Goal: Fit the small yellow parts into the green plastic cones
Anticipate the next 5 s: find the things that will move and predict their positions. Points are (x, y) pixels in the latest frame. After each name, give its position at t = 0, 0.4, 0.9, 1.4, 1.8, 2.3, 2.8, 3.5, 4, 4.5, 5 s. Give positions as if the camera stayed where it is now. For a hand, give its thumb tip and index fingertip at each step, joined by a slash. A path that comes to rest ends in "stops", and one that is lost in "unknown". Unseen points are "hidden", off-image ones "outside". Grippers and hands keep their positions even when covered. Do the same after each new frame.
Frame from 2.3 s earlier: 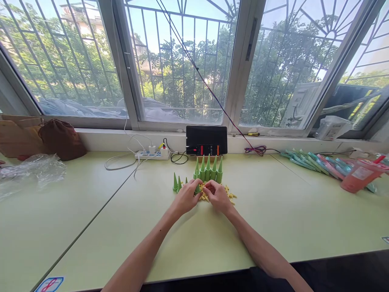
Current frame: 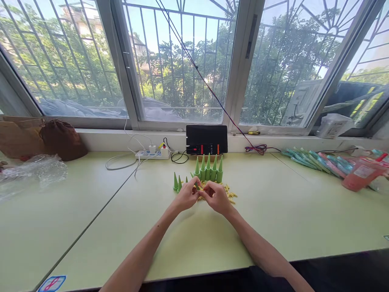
right hand: (200, 192)/(205, 195) (204, 188)/(205, 192) (205, 187)/(208, 196) (204, 187)/(210, 196) (204, 187)/(211, 196) (204, 186)/(209, 196) (205, 187)/(209, 196) (205, 187)/(211, 196) (205, 187)/(212, 196) (205, 186)/(211, 196) (208, 181)/(214, 193)

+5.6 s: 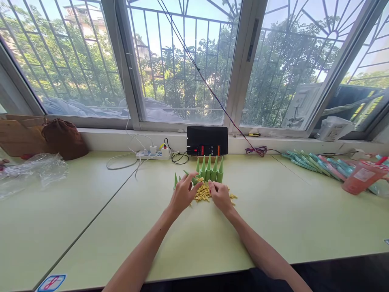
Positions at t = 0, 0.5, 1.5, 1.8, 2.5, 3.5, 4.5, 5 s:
green plastic cone: (194, 181) (179, 176) hidden hidden hidden (169, 186) stops
small yellow plastic part: (201, 179) (188, 177) hidden hidden hidden hidden hidden hidden
left hand: (201, 183)/(199, 175) (184, 173)/(180, 165) (171, 172)/(171, 175) (173, 170)/(173, 175) (170, 170)/(171, 176) (206, 193)/(203, 202) (205, 197)/(201, 205) (205, 196)/(202, 205)
right hand: (209, 181)/(213, 194) (209, 181)/(213, 194) (209, 182)/(212, 194) (209, 181)/(212, 195) (209, 181)/(212, 195) (212, 180)/(212, 188) (209, 159)/(208, 164) (209, 158)/(208, 163)

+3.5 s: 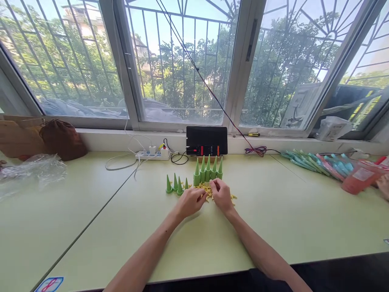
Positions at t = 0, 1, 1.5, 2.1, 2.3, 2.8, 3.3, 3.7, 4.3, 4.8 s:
green plastic cone: hidden hidden hidden hidden (207, 163) (208, 187) (205, 188) (204, 185) (198, 184) (199, 183)
green plastic cone: (208, 165) (208, 166) (208, 166) (208, 163) (208, 158) (208, 180) (205, 182) (211, 172) (209, 179) (208, 178)
left hand: (206, 194)/(202, 203) (205, 197)/(201, 205) (205, 197)/(202, 206) (206, 197)/(202, 206) (206, 197)/(202, 206) (209, 194)/(205, 188) (206, 193)/(204, 192) (205, 193)/(201, 191) (201, 189)/(195, 192) (202, 189)/(196, 191)
right hand: (212, 180)/(212, 188) (209, 159)/(208, 165) (208, 158)/(208, 163) (209, 153)/(208, 158) (210, 148)/(209, 153) (210, 167)/(210, 172) (207, 172)/(207, 177) (216, 162)/(215, 166) (212, 172)/(211, 175) (211, 176)/(211, 180)

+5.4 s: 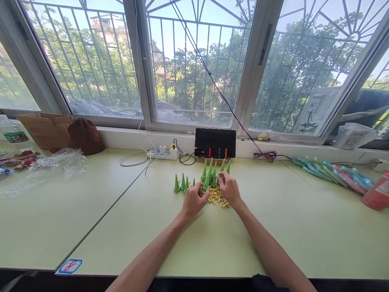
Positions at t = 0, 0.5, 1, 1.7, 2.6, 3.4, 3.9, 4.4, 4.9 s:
small yellow plastic part: hidden hidden hidden hidden hidden (218, 183) (212, 185) stops
right hand: (219, 177)/(218, 177) (216, 188)/(213, 190) (213, 195)/(209, 192) (213, 196)/(212, 195) (214, 194)/(213, 198) (220, 180)/(219, 184) (214, 185)/(214, 189) (212, 187)/(212, 191) (212, 188)/(212, 192)

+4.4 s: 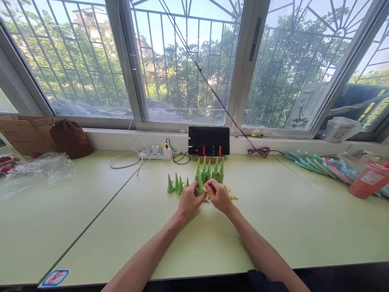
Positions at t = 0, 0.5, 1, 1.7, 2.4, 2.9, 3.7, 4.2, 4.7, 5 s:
left hand: (205, 191)/(198, 193) (204, 193)/(198, 193) (203, 193)/(199, 194) (205, 191)/(204, 186) (206, 190)/(204, 185) (203, 187)/(200, 184) stops

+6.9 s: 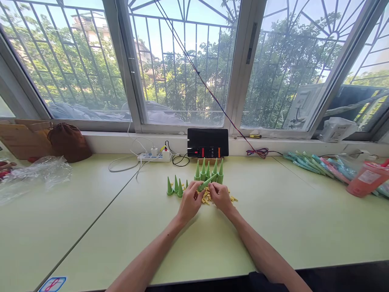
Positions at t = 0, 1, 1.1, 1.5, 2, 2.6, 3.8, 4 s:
right hand: (209, 183)/(213, 195) (205, 188)/(204, 188) (205, 188)/(204, 188) (208, 186)/(205, 190) (210, 184)/(211, 193) (205, 188)/(207, 188) (206, 186)/(206, 189) (205, 187)/(205, 185)

